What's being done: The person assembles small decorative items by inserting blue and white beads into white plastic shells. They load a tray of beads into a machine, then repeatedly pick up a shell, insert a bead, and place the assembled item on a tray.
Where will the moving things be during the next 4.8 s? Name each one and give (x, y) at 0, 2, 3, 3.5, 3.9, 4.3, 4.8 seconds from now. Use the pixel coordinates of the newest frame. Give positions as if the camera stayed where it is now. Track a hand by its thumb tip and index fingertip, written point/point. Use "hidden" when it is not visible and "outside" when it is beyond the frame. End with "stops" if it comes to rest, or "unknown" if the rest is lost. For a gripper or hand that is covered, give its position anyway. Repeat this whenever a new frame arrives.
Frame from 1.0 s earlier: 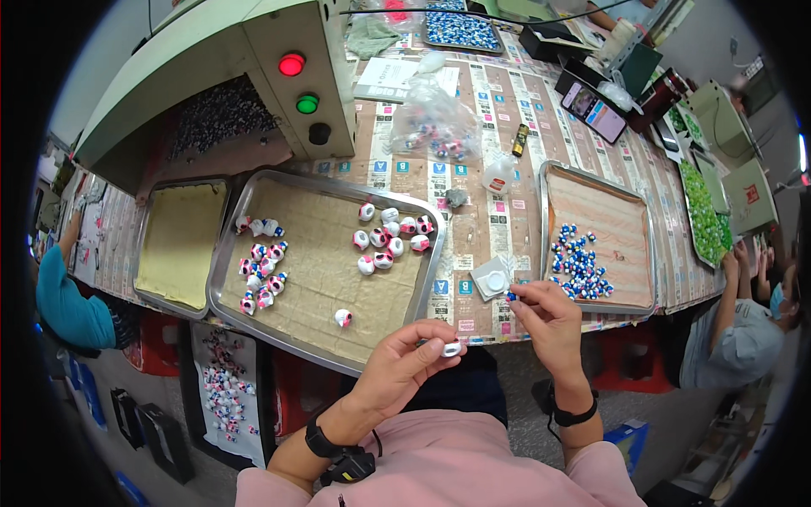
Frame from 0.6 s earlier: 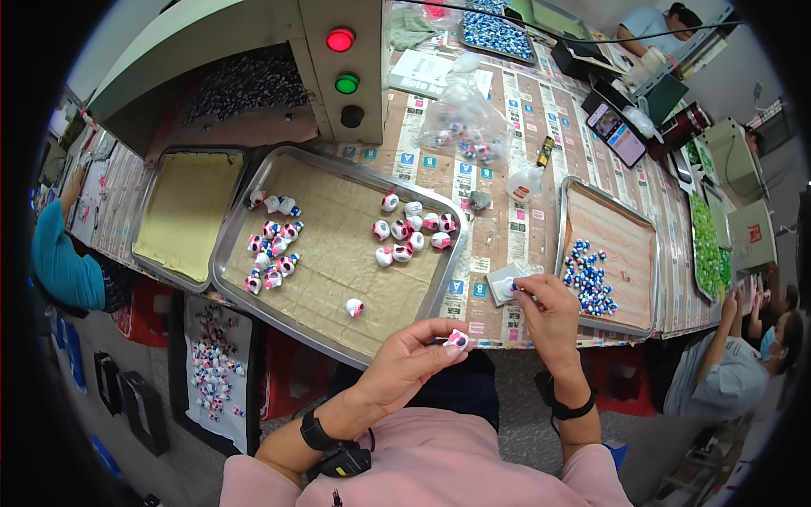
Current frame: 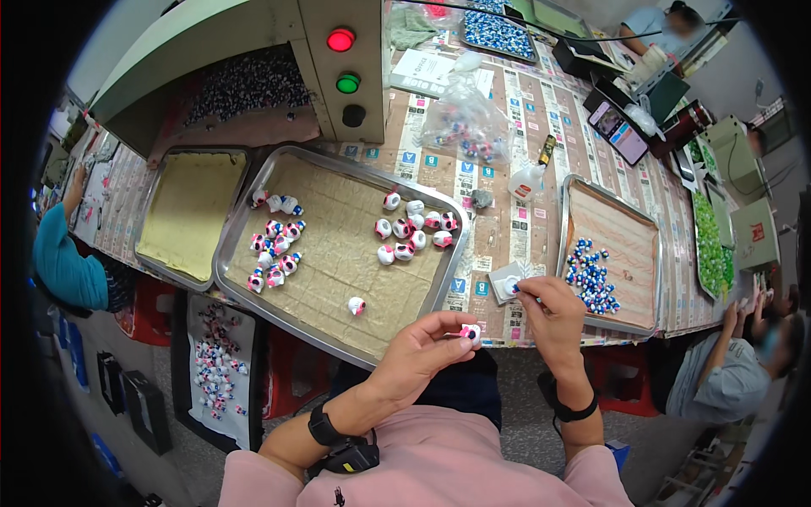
white and pink plastic shell: (470, 333) (315, 282) stops
white and pink plastic shell: (357, 305) hidden (439, 344) (447, 344) (465, 337) (467, 343) (459, 364)
blue and white bead: (516, 288) (327, 282) stops
blue and white bead: hidden hidden (524, 301) (511, 283) (500, 326) (482, 345) (470, 367)
left hand: (465, 341)/(473, 319) (355, 320)/(361, 300) (430, 349)/(445, 325) (443, 349)/(453, 327) (460, 344)/(466, 322) (463, 352)/(469, 328) (457, 371)/(465, 350)
right hand: (523, 296)/(524, 287) (573, 286)/(573, 274) (525, 309)/(525, 294) (519, 291)/(520, 283) (502, 336)/(508, 317) (482, 358)/(486, 340) (473, 375)/(475, 363)

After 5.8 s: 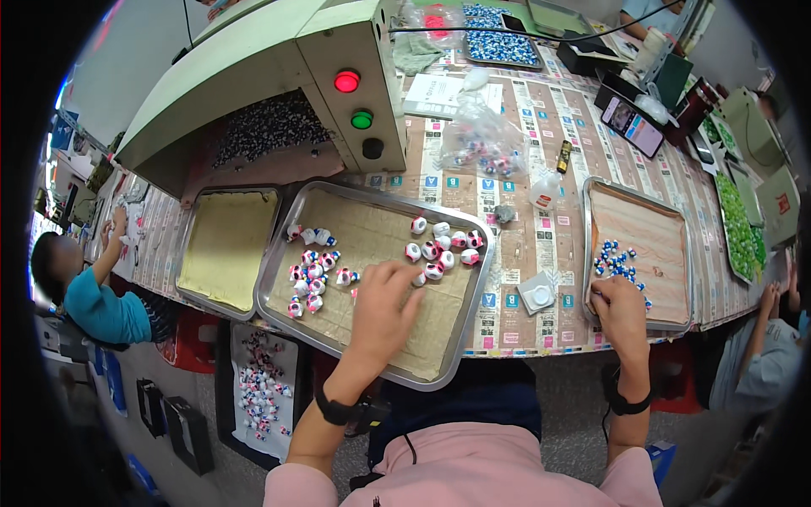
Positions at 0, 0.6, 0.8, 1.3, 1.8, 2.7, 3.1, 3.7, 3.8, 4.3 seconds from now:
white and pink plastic shell: (417, 278) (454, 343) (465, 351) (473, 355) (490, 349) (501, 357) (475, 363) hidden hidden hidden
blue and white bead: hidden (562, 316) (563, 313) (544, 294) (541, 297) (510, 358) (485, 366) (383, 317) stops
left hand: (414, 293)/(415, 270) (447, 346)/(450, 327) (460, 355)/(469, 335) (472, 360)/(481, 341) (489, 357)/(496, 336) (497, 364)/(502, 344) (469, 370)/(475, 351) (369, 318)/(366, 300) (383, 308)/(383, 287) (411, 272)/(411, 255)
right hand: (597, 295)/(597, 288) (564, 327)/(559, 308) (564, 320)/(561, 305) (552, 300)/(551, 288) (551, 303)/(550, 294) (515, 366)/(517, 352) (500, 371)/(497, 355) (599, 274)/(601, 262) (603, 274)/(604, 261) (572, 312)/(570, 299)

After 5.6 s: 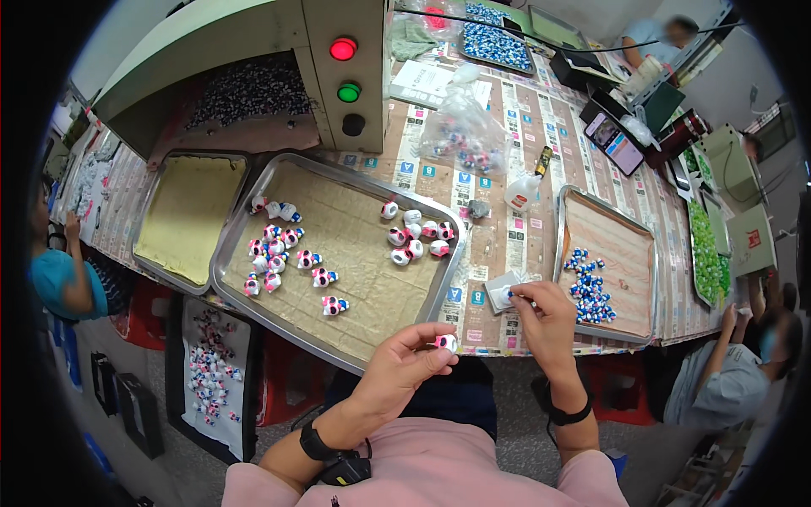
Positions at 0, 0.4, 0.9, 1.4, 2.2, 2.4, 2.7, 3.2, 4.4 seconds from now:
white and pink plastic shell: (446, 343) (463, 345) (464, 351) (393, 325) hidden hidden hidden (344, 281) (344, 281)
white and pink plastic shell: (389, 210) (389, 210) (389, 210) (389, 210) (388, 211) (383, 239) (375, 284) (438, 356) (457, 358)
blue and white bead: (511, 293) (485, 344) (475, 350) (406, 325) (365, 289) (355, 279) stops
blue and white bead: hidden hidden hidden hidden (559, 297) (534, 314) (524, 307) hidden (465, 362)
left hand: (444, 351)/(451, 328) (455, 351)/(462, 329) (463, 361)/(467, 337) (393, 336)/(394, 316) (378, 231)/(387, 211) (379, 228)/(388, 210) (375, 290)/(384, 270) (434, 359)/(446, 335) (452, 362)/(456, 347)
right hand: (517, 298)/(516, 290) (491, 351)/(490, 336) (477, 360)/(478, 346) (527, 316)/(527, 298) (555, 307)/(557, 289) (533, 324)/(533, 306) (527, 316)/(527, 298) (513, 298)/(512, 289) (471, 367)/(472, 354)

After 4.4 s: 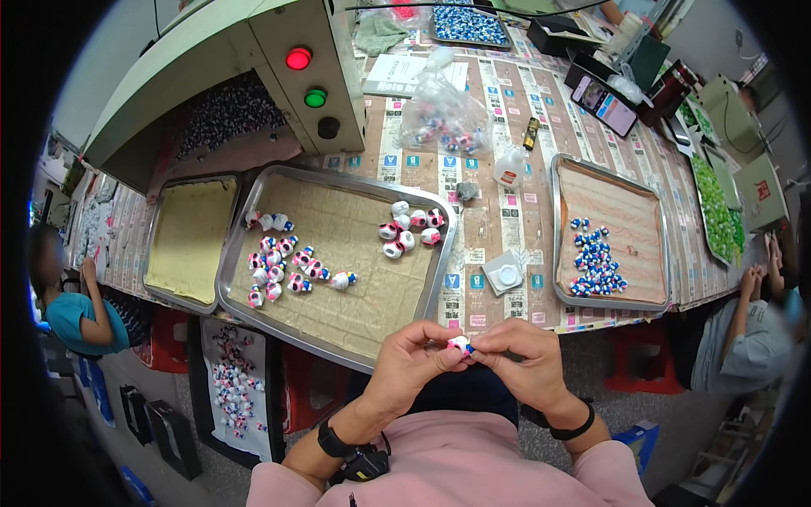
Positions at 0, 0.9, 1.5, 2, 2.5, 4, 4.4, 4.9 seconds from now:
white and pink plastic shell: (459, 346) (314, 292) stops
white and pink plastic shell: (388, 232) (388, 232) (391, 238) (397, 308) (433, 335) (365, 317) (356, 315) (345, 313)
blue and white bead: (470, 349) hidden hidden (329, 289) stops
blue and white bead: hidden hidden (560, 280) (529, 283) (511, 276) (379, 317) (369, 315) (357, 313)
left hand: (456, 350)/(460, 335) (323, 297)/(322, 285) (387, 244)/(393, 222) (399, 317)/(403, 296) (432, 343)/(440, 318) (367, 324)/(364, 312) (343, 303)/(339, 289) (404, 274)/(408, 256)
right hand: (477, 354)/(475, 340) (579, 247)/(574, 237) (562, 284)/(558, 271) (528, 290)/(526, 277) (517, 280)/(515, 271) (555, 271)/(552, 251) (577, 236)/(572, 227) (544, 281)/(536, 267)

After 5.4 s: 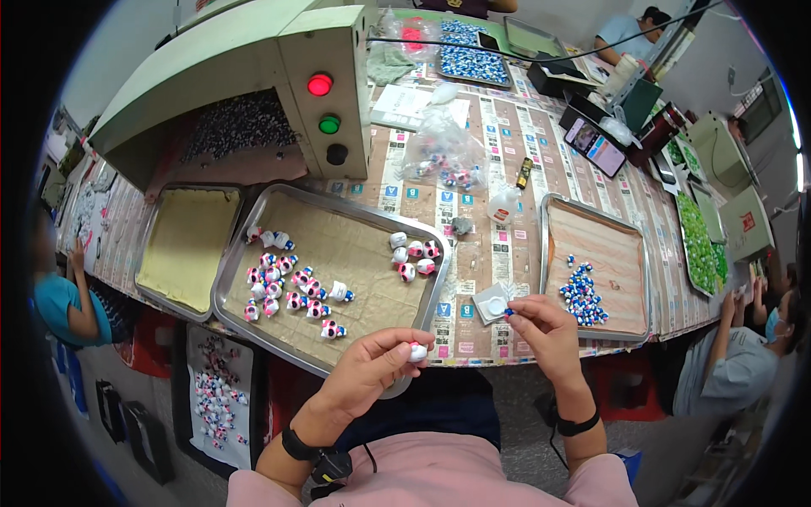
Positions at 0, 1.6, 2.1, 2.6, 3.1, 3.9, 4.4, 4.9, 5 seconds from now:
white and pink plastic shell: (416, 352) (458, 361) (439, 367) (336, 310) hidden hidden (345, 310) stops
white and pink plastic shell: (398, 240) (398, 240) (398, 240) (398, 240) (397, 240) (420, 301) (437, 345) (455, 356) (454, 359)
blue and white bead: (508, 312) (469, 363) (450, 371) (344, 313) hidden hidden (356, 312) stops
blue and white bead: hidden hidden hidden hidden (559, 269) (499, 305) (497, 315) (469, 354) (466, 358)
left hand: (405, 346)/(426, 337) (452, 366)/(461, 348) (433, 371)/(441, 351) (330, 315)/(334, 299) (377, 262)/(397, 235) (382, 332)/(380, 314) (435, 350)/(441, 331) (448, 360)/(454, 343) (449, 363)/(453, 347)
right hand: (512, 319)/(510, 306) (476, 369)/(474, 355) (462, 377)/(459, 360) (575, 274)/(570, 255) (562, 277)/(558, 267) (505, 308)/(506, 302) (502, 324)/(501, 313) (478, 361)/(475, 348) (473, 365)/(470, 354)

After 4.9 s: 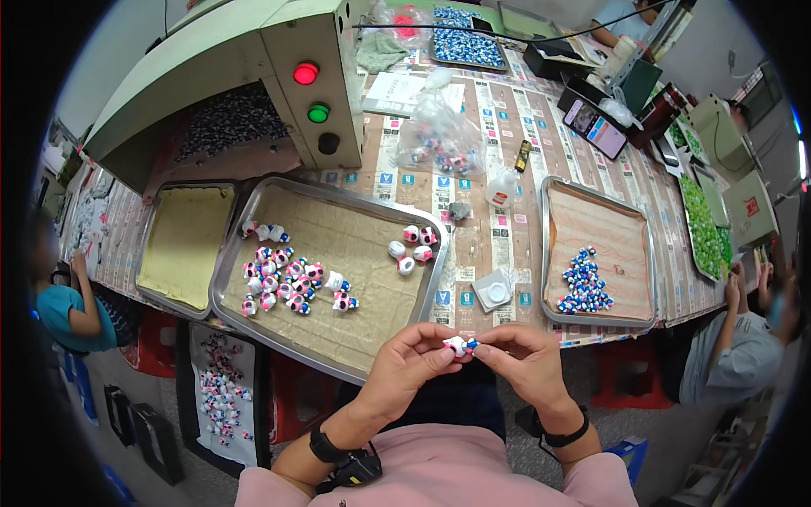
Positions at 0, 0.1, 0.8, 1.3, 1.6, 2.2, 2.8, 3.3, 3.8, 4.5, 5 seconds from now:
white and pink plastic shell: (455, 346) (454, 349) (385, 331) (374, 325) (368, 321) (355, 314) stops
white and pink plastic shell: (397, 250) (397, 250) (397, 250) (397, 250) (396, 278) (396, 339) (423, 354) (451, 348) (462, 356) (449, 356) hidden
blue and white bead: (470, 343) (467, 348) (398, 333) (387, 326) (380, 322) (367, 314) stops
blue and white bead: hidden hidden hidden hidden (546, 304) (517, 303) (502, 293) (496, 326) (477, 356) (465, 358) (340, 309)
left hand: (448, 350)/(454, 332) (449, 354)/(453, 337) (388, 341)/(387, 327) (370, 290)/(373, 270) (388, 267)/(404, 252) (397, 348)/(406, 327) (423, 357)/(434, 339) (449, 352)/(458, 333) (459, 364)/(467, 340) (443, 360)/(448, 339) (344, 316)/(337, 300)
right hand: (479, 350)/(475, 337) (474, 354)/(471, 343) (535, 301)/(532, 290) (570, 278)/(566, 268) (543, 311)/(537, 302) (518, 313)/(515, 295) (504, 298)/(506, 290) (501, 333)/(503, 320) (481, 364)/(482, 349) (474, 361)/(471, 346) (579, 276)/(581, 261)

